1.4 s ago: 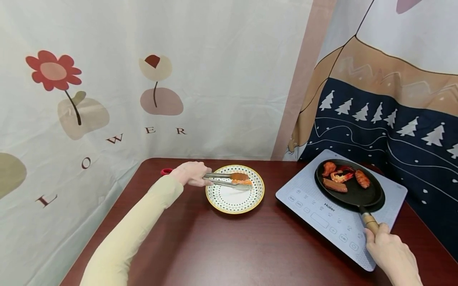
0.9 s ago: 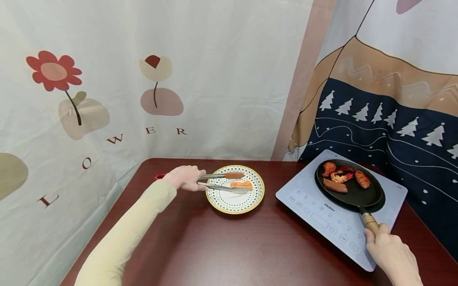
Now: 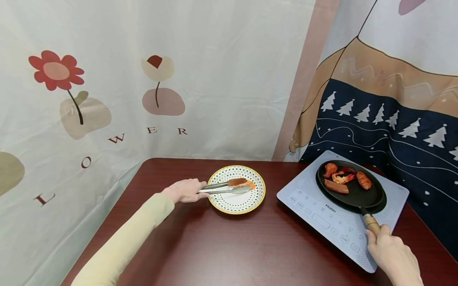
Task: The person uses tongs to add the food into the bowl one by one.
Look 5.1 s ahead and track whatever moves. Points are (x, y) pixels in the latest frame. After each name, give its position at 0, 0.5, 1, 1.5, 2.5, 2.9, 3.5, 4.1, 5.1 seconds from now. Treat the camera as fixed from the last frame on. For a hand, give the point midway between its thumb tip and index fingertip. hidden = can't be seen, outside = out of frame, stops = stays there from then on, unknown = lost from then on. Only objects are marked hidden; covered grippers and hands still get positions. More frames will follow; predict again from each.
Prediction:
metal tongs: (215, 188) (214, 188) (214, 186) (217, 184) (246, 179) (264, 181) (287, 182) (308, 185) (331, 197)
orange salmon sushi piece: (245, 185) (245, 185) (245, 182) (249, 178) (279, 176) (297, 178) (322, 181) (346, 184) (361, 193)
left hand: (199, 196) (199, 196) (196, 195) (200, 192) (228, 188) (247, 188) (271, 187) (292, 191) (316, 206)

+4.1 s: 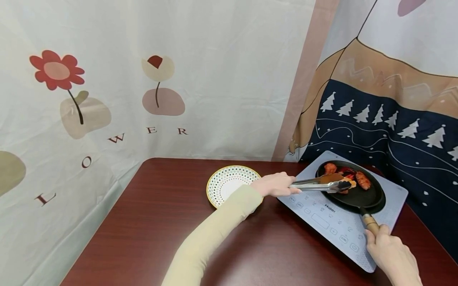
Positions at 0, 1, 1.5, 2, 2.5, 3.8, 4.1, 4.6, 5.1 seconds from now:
metal tongs: (308, 185) (330, 197) (331, 197) (330, 198) (323, 195) (246, 188) (233, 190) (225, 193) (221, 194)
orange salmon sushi piece: (345, 184) (360, 194) stops
left hand: (291, 191) (315, 206) (317, 206) (317, 206) (309, 204) (236, 201) (222, 202) (213, 205) (209, 204)

